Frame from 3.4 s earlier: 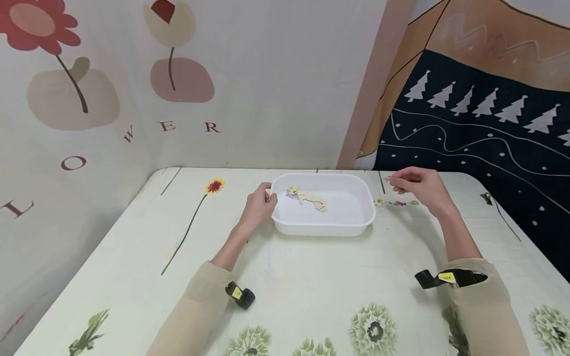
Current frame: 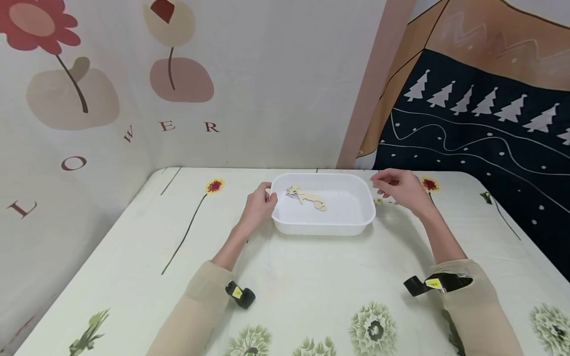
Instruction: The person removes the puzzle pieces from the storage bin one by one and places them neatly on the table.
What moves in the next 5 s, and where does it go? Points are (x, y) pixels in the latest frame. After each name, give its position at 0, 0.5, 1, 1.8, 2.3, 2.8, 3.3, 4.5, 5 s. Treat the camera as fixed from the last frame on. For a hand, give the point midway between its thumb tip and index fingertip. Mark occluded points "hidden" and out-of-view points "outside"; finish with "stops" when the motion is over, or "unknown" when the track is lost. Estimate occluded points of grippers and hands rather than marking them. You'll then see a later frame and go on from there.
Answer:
small pale green puzzle piece: (323, 209) (323, 209) (323, 209) (323, 209) (327, 209) (328, 211) (328, 210) (334, 197) (355, 180)
right hand: (367, 181) (344, 189) (326, 199) (318, 213) (321, 217) (321, 220) (321, 217) (327, 192) (350, 181)

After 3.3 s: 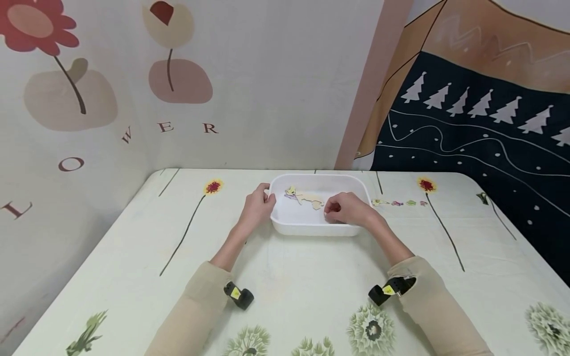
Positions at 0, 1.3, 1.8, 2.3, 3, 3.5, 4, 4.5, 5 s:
small pale green puzzle piece: (326, 211) (332, 197) (353, 180) (383, 172) (416, 185) (429, 195) (433, 203) stops
right hand: (319, 218) (325, 193) (348, 182) (380, 172) (412, 183) (427, 193) (432, 200) (435, 199) (426, 191)

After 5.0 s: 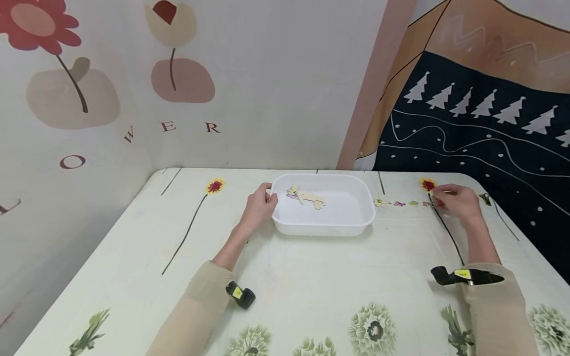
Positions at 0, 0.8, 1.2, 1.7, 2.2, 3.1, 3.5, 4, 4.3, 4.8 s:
right hand: (428, 191) (396, 175) (373, 176) (344, 186) (322, 191) (307, 199) (307, 204) (304, 199) (303, 194) (308, 189)

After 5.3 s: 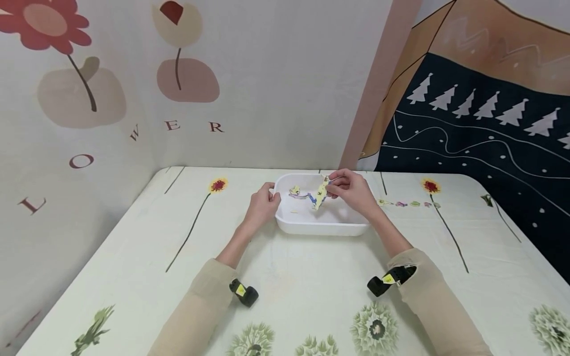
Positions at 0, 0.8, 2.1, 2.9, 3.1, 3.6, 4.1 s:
large yellow and blue puzzle piece: (320, 195) (360, 182) (439, 199) (451, 207) stops
right hand: (321, 183) (360, 171) (440, 191) (454, 204) (454, 205) (456, 206) (453, 199)

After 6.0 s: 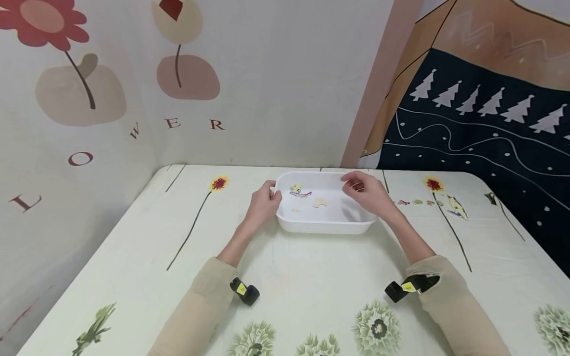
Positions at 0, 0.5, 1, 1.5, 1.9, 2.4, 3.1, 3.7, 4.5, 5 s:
red and blue puzzle piece: (320, 203) (320, 203) (320, 203) (319, 203) (314, 202) (312, 194) (330, 187) (364, 187) (396, 207) (390, 220)
right hand: (337, 184) (314, 192) (310, 200) (312, 205) (308, 201) (308, 195) (327, 186) (364, 185) (393, 202) (388, 216)

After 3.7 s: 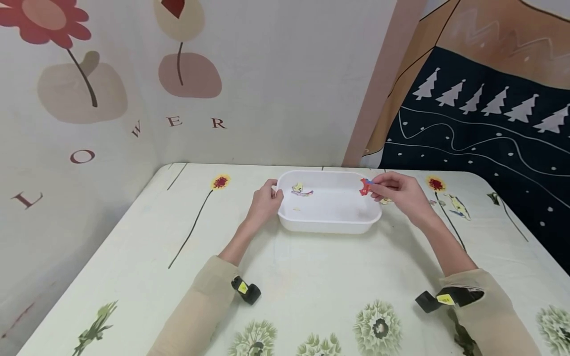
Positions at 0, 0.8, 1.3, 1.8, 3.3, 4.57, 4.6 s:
red and blue puzzle piece: (366, 187) (398, 207) (392, 220) stops
right hand: (366, 184) (395, 202) (390, 216) (392, 217) (370, 189) (302, 199) (301, 199)

